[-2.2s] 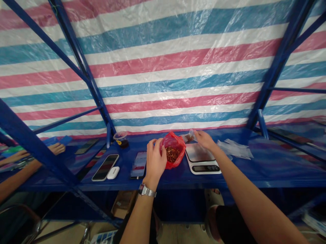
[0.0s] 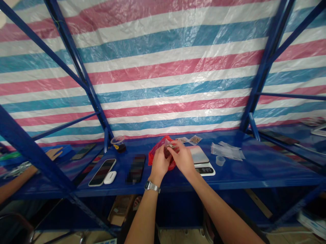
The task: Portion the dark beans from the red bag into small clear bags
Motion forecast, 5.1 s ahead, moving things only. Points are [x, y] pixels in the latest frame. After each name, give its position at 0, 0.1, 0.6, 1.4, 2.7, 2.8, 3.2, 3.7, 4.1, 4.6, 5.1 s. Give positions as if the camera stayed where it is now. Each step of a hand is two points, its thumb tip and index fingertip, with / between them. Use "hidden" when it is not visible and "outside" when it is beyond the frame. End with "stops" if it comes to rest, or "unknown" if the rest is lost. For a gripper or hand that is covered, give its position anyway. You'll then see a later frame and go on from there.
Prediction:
small clear zip bag: [195, 140] [195, 140] [195, 140] [195, 140] [190, 140] [189, 140] [186, 141] [183, 155] [183, 158] [175, 161] [171, 158]
left hand: [171, 155]/[169, 144] [172, 153]/[169, 144] [171, 153]/[170, 143] [169, 152]/[168, 141] [160, 149]/[158, 141] [161, 148]/[159, 140] [184, 155]/[180, 140] [184, 158]/[186, 151] [191, 165]/[182, 150] [175, 154]/[175, 161] [172, 157]/[174, 159]
right hand: [170, 148]/[170, 144] [170, 146]/[170, 143] [172, 145]/[171, 141] [177, 143]/[175, 140] unknown

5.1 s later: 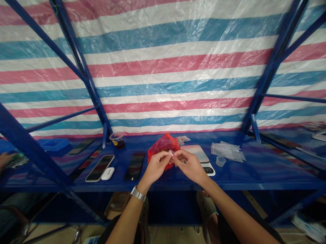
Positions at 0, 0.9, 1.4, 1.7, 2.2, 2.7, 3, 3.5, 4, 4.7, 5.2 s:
red plastic bag of beans: [164, 148] [164, 148] [164, 148] [164, 148] [164, 148] [164, 148] [164, 148] [170, 153] [168, 153] [170, 150] [163, 148]
small clear zip bag: [171, 157] [167, 147] [169, 145] [169, 145] [169, 144] [169, 144] [170, 144] [191, 130] [226, 147] hidden hidden
small clear zip bag: [180, 142] [180, 142] [180, 142] [180, 142] [180, 142] [180, 142] [180, 142] [180, 142] [180, 142] [182, 141] [177, 135]
left hand: [173, 156]/[174, 158] [161, 145]/[161, 148] [169, 154]/[167, 141] [171, 153]/[170, 143] [170, 150]/[167, 139] [169, 149]/[168, 138] [167, 149]/[167, 138] [171, 149]/[167, 134] [162, 147]/[159, 137] [165, 147]/[169, 143] [170, 147]/[174, 145]
right hand: [172, 158]/[173, 159] [175, 143]/[173, 145] [170, 145]/[170, 142] [171, 144]/[171, 141] [174, 145]/[172, 142] [175, 146]/[173, 143] [177, 146]/[174, 142] [203, 133]/[201, 131] [237, 149]/[236, 148] [183, 142]/[184, 142] [181, 135]/[181, 132]

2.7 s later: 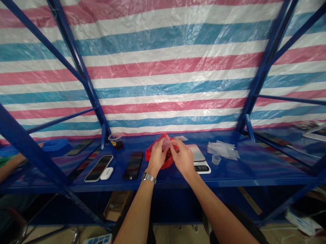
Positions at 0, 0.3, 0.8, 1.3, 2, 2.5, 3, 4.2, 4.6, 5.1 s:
red plastic bag of beans: [161, 152] [161, 152] [167, 152] [165, 152] [167, 149] [161, 147] [160, 150] stops
small clear zip bag: [167, 144] [168, 143] [188, 129] [222, 145] hidden hidden hidden hidden hidden hidden
small clear zip bag: [178, 140] [178, 140] [178, 140] [178, 140] [179, 140] [173, 134] [169, 138] [171, 151] [170, 151] [171, 154]
left hand: [167, 148]/[166, 138] [165, 149]/[165, 137] [169, 148]/[165, 134] [160, 147]/[157, 137] [162, 147]/[167, 142] [168, 146]/[172, 144] [179, 150]/[168, 133] [179, 160]/[174, 142] [178, 157]/[174, 146] [174, 150]/[172, 154]
right hand: [172, 145]/[170, 142] [174, 145]/[172, 141] [199, 132]/[198, 131] [232, 148]/[231, 146] [181, 141]/[182, 141] [179, 134]/[179, 132] [174, 139]/[177, 135] [170, 151]/[173, 143] [172, 150]/[174, 142] [171, 154]/[172, 144]

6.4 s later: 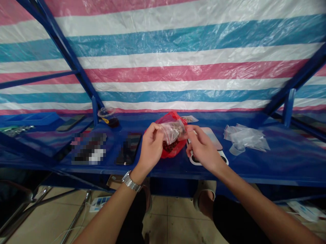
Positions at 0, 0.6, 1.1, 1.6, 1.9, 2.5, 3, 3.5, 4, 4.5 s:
small clear zip bag: [172, 131] [174, 124] [174, 120] [174, 120] [176, 123] [171, 124] [171, 124] [172, 123] [171, 123] [240, 129]
left hand: [162, 128]/[161, 137] [167, 139]/[163, 120] [174, 136]/[166, 120] [174, 133]/[167, 122] [172, 133]/[168, 121] [169, 134]/[164, 122] [167, 135]/[163, 121] [163, 137]/[160, 121] [166, 133]/[159, 119] [147, 133]/[139, 125]
right hand: [185, 128]/[182, 130] [177, 122]/[182, 119] [169, 119]/[175, 113] [174, 120]/[176, 119] [182, 121]/[184, 119] [176, 124]/[177, 118] [178, 124]/[178, 119] [181, 122]/[181, 118] [181, 121]/[183, 117] [250, 128]/[252, 123]

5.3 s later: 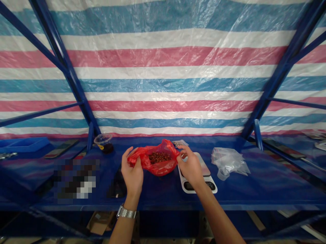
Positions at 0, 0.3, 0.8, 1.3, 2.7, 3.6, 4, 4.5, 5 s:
red plastic bag of beans: [158, 159] [159, 163] [157, 162] [156, 162] [151, 164] [151, 164] [151, 164] [151, 164] [160, 163]
small clear zip bag: [180, 143] [180, 143] [182, 144] [181, 138] [164, 153] [161, 153] [161, 154] [163, 153] [188, 143]
left hand: [140, 155]/[134, 147] [145, 156]/[139, 149] [137, 158]/[130, 146] [141, 156]/[140, 148] [158, 152]/[162, 159] [163, 162]/[158, 146] [162, 163]/[157, 147] [159, 160]/[158, 147] [158, 159]/[156, 147]
right hand: [179, 156]/[177, 148] [179, 157]/[178, 153] [186, 143]/[188, 144] [184, 135]/[183, 139] [174, 156]/[174, 159] [161, 156]/[163, 151] [167, 152]/[166, 150] [170, 154]/[167, 153] [200, 147]/[197, 144]

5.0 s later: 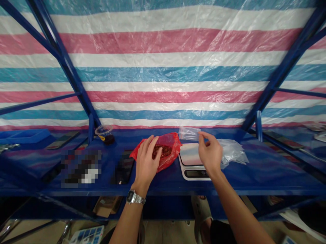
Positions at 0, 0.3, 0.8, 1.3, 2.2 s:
small clear zip bag: [190, 134] [208, 143] stops
left hand: [159, 149]/[158, 137] [152, 148]/[152, 139] [160, 153]/[164, 148] [156, 154]/[162, 151] [148, 150]/[152, 143]
right hand: [201, 136]/[198, 134] [216, 144]/[214, 141] [194, 143]/[190, 141] [221, 141]/[217, 138] [185, 149]/[179, 146]

